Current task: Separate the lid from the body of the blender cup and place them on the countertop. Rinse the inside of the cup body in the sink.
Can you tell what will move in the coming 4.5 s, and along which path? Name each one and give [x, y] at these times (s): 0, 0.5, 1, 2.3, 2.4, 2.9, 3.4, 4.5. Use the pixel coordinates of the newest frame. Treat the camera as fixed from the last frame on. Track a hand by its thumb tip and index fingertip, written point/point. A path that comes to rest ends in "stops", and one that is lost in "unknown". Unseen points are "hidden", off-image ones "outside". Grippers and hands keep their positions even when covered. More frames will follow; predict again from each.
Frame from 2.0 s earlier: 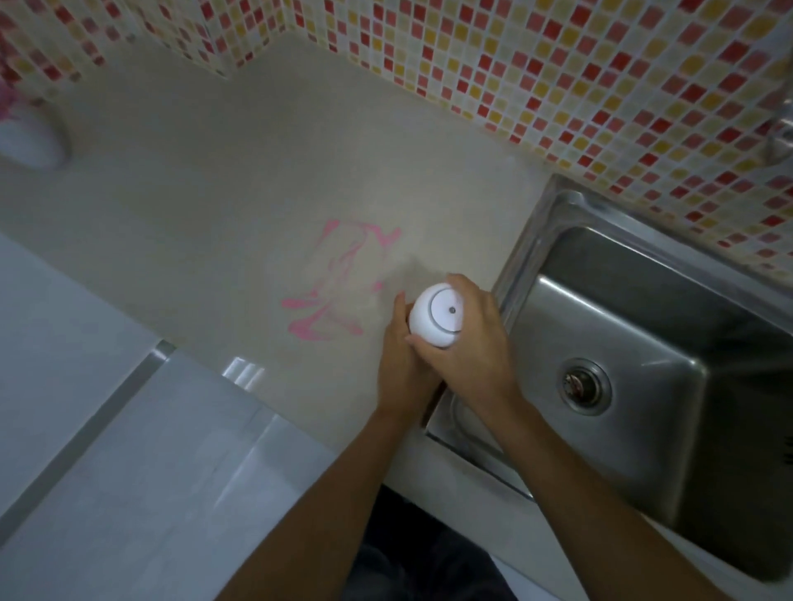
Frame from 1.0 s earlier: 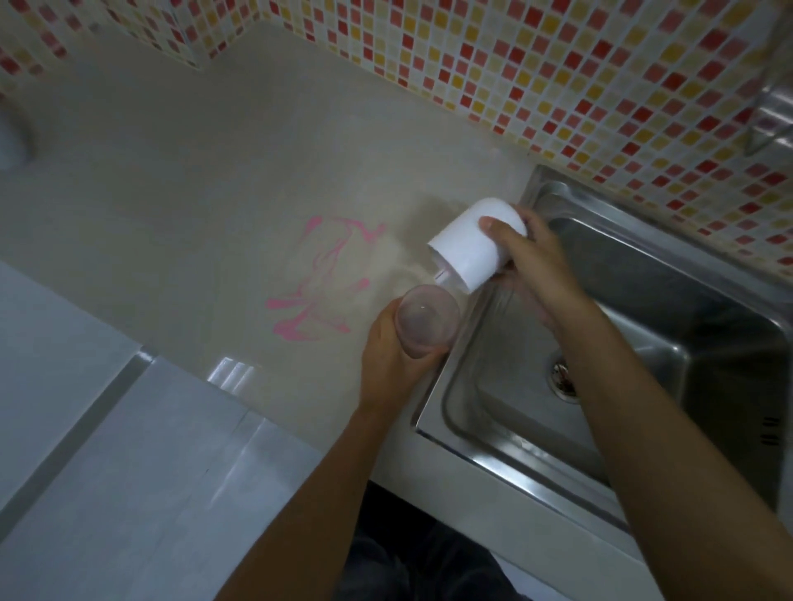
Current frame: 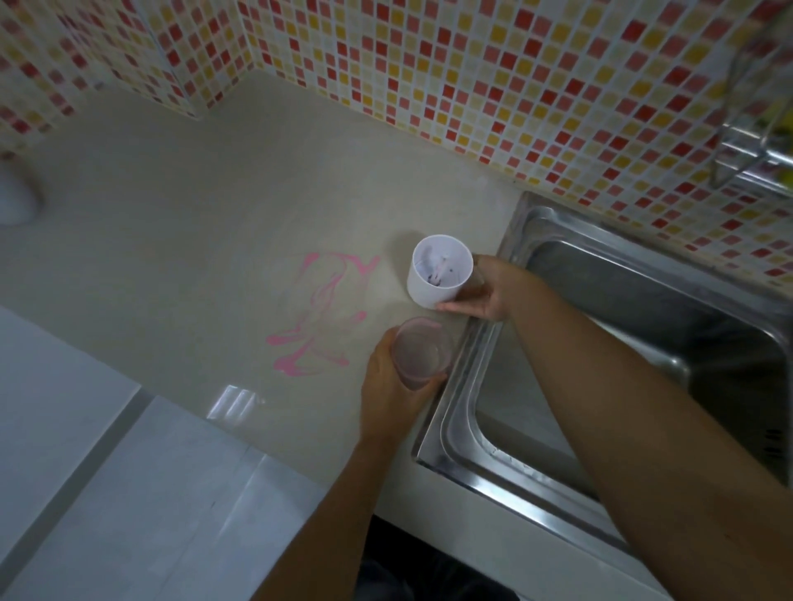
clear plastic cup body: [421, 352] [442, 357] [555, 416] outside outside outside outside outside
left hand: [455, 377]/[409, 328] [469, 385]/[430, 332] [538, 437]/[560, 390] outside outside outside outside outside
right hand: [454, 262]/[445, 273] [528, 428]/[555, 391] [603, 480]/[640, 455] outside outside outside outside outside

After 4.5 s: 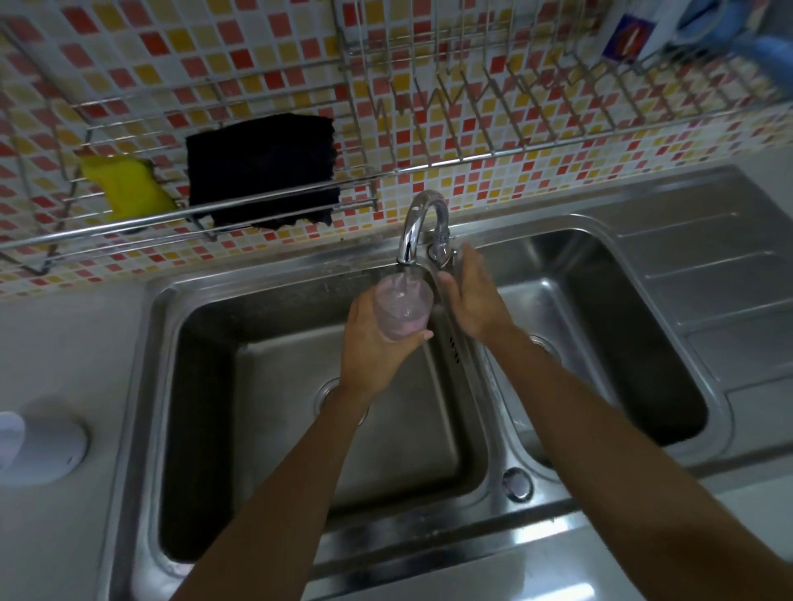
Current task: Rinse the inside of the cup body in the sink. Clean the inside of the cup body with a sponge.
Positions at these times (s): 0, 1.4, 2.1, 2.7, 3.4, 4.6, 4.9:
clear plastic cup body: [403, 306] [338, 351] [306, 408] [223, 402] [144, 329] [210, 356] [211, 364]
yellow and green sponge: [128, 188] [128, 188] [128, 188] [128, 188] [111, 179] [224, 371] [237, 354]
left hand: [432, 336]/[390, 283] [342, 383]/[366, 343] [313, 431]/[284, 378] [249, 430]/[189, 378] [171, 360]/[109, 306] [218, 389]/[190, 322] [211, 401]/[196, 325]
right hand: [442, 273]/[452, 254] [470, 377]/[462, 339] [439, 403]/[433, 362] [238, 347]/[231, 304] [109, 179]/[112, 171] [248, 385]/[223, 379] [275, 370]/[237, 365]

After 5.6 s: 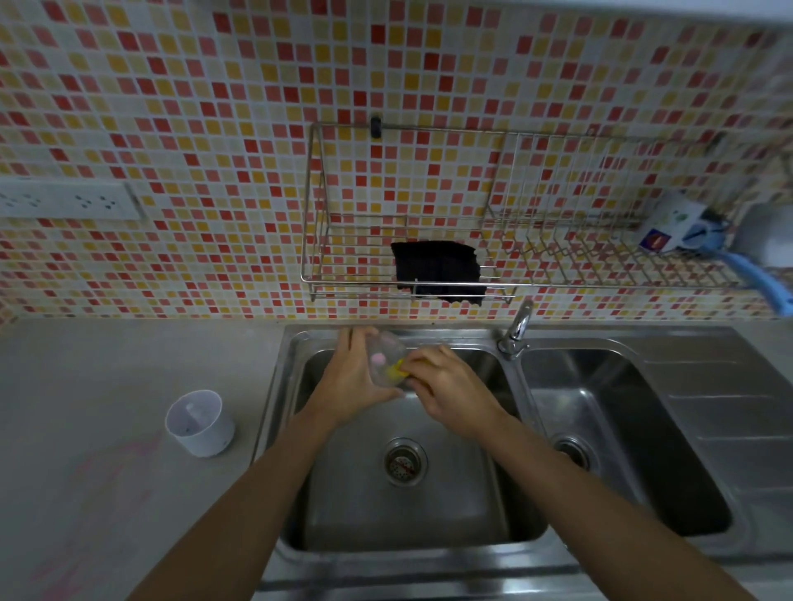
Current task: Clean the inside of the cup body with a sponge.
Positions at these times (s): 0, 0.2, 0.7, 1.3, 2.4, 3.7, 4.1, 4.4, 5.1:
clear plastic cup body: [388, 359] [388, 362] [382, 369] [383, 368] [391, 370] [389, 367] [387, 376] [383, 379] [382, 370]
yellow and green sponge: [396, 371] [394, 376] [396, 386] [399, 380] [403, 371] [402, 365] [398, 367] [401, 393] [387, 392]
left hand: [407, 393]/[379, 333] [399, 390]/[384, 334] [386, 398]/[384, 336] [394, 400]/[388, 338] [400, 401]/[392, 337] [396, 401]/[392, 341] [395, 411]/[390, 346] [390, 416]/[389, 349] [389, 405]/[384, 340]
right hand: [410, 383]/[400, 370] [412, 384]/[396, 372] [416, 397]/[396, 386] [411, 393]/[399, 384] [421, 383]/[402, 373] [427, 374]/[406, 369] [420, 384]/[402, 370] [423, 409]/[398, 398] [405, 392]/[388, 385]

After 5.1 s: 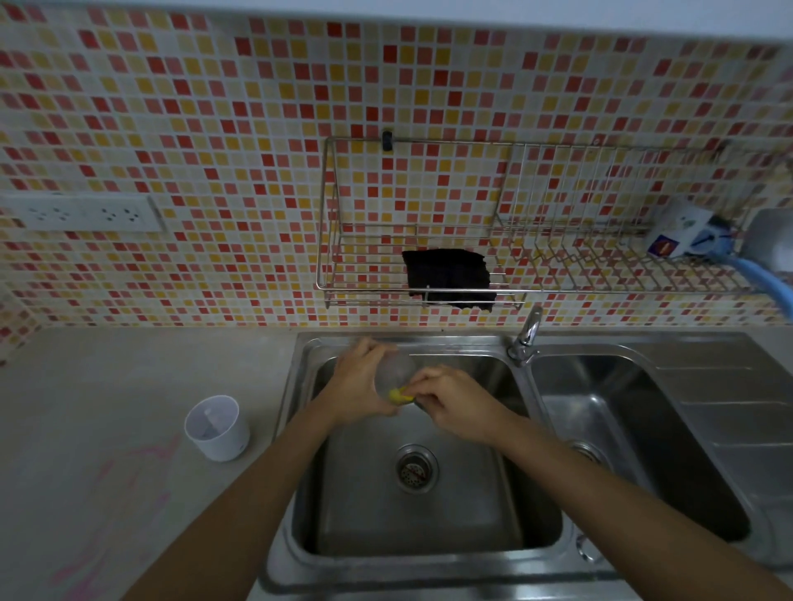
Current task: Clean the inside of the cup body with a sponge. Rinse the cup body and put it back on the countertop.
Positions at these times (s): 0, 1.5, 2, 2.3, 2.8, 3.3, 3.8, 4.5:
clear plastic cup body: [395, 375] [375, 394] [369, 372] [377, 376] [483, 394] [502, 396] [500, 394] [506, 406]
yellow and green sponge: [400, 397] [415, 338] [370, 265] [383, 277] stops
left hand: [402, 409]/[396, 345] [385, 428]/[375, 365] [379, 401]/[365, 342] [386, 403]/[374, 347] [496, 422]/[482, 369] [518, 419]/[501, 375] [521, 415]/[507, 380] [526, 431]/[504, 388]
right hand: [418, 397]/[401, 389] [414, 332]/[412, 327] [377, 257]/[374, 267] [383, 267]/[380, 259] [546, 376]/[544, 368] [513, 363]/[504, 361] [510, 362]/[503, 360] [508, 358]/[509, 359]

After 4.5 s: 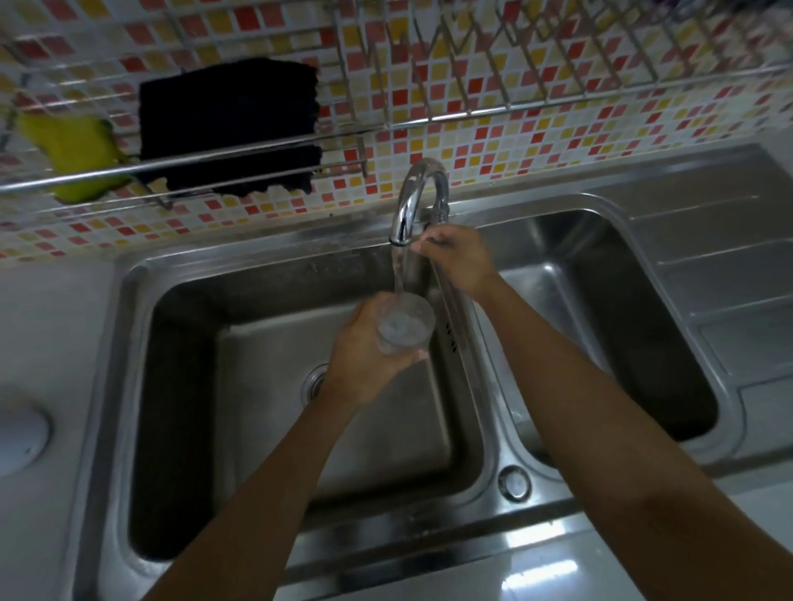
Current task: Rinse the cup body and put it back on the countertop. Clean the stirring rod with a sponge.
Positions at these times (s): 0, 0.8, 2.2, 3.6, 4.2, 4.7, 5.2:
white blender lid: [17, 436] [17, 436] [17, 436] outside outside stops
clear plastic cup body: [405, 325] [373, 324] [79, 524] outside stops
yellow and green sponge: [77, 154] [77, 154] [77, 154] [77, 154] [52, 150] outside [181, 315]
small white stirring rod: outside outside outside outside outside [29, 339] [106, 333]
left hand: [430, 359]/[400, 300] [401, 347]/[364, 295] [155, 530]/[82, 473] outside outside outside/[8, 328] [96, 334]/[97, 313]
right hand: [413, 247]/[416, 247] [478, 250]/[481, 244] [277, 485]/[299, 425] outside outside outside [152, 336]/[128, 283]

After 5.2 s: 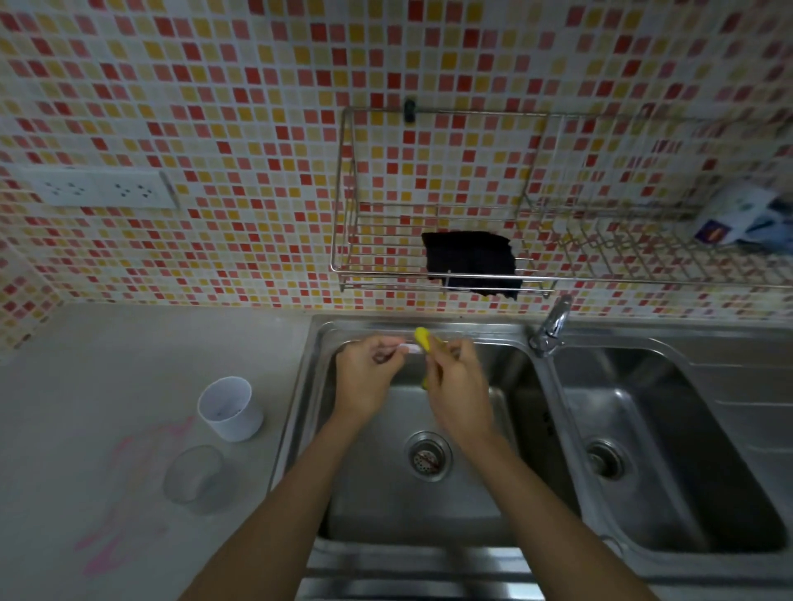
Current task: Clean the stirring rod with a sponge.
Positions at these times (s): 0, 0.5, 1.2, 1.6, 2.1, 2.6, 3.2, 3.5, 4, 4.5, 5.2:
yellow and green sponge: [425, 351] [438, 349] [441, 341] [445, 352] [461, 345] [494, 349] [508, 375] [558, 356] [558, 360] [551, 412] [527, 374]
small white stirring rod: [408, 348] [424, 345] [432, 352] [427, 352] [445, 354] [470, 351] [503, 368] [552, 366] [557, 373] [550, 372] [456, 396]
left hand: [402, 348]/[403, 338] [422, 343]/[423, 339] [429, 353]/[425, 347] [421, 344]/[426, 359] [432, 343]/[440, 357] [451, 355]/[451, 349] [492, 359]/[493, 368] [538, 363]/[536, 358] [543, 357]/[545, 352] [544, 357]/[548, 353] [441, 388]/[443, 379]
right hand: [426, 356]/[422, 326] [436, 367]/[435, 327] [458, 362]/[451, 340] [446, 374]/[442, 343] [472, 363]/[467, 336] [497, 363]/[494, 333] [515, 392]/[515, 359] [560, 365]/[567, 360] [563, 368]/[556, 347] [551, 393]/[555, 391] [528, 360]/[518, 370]

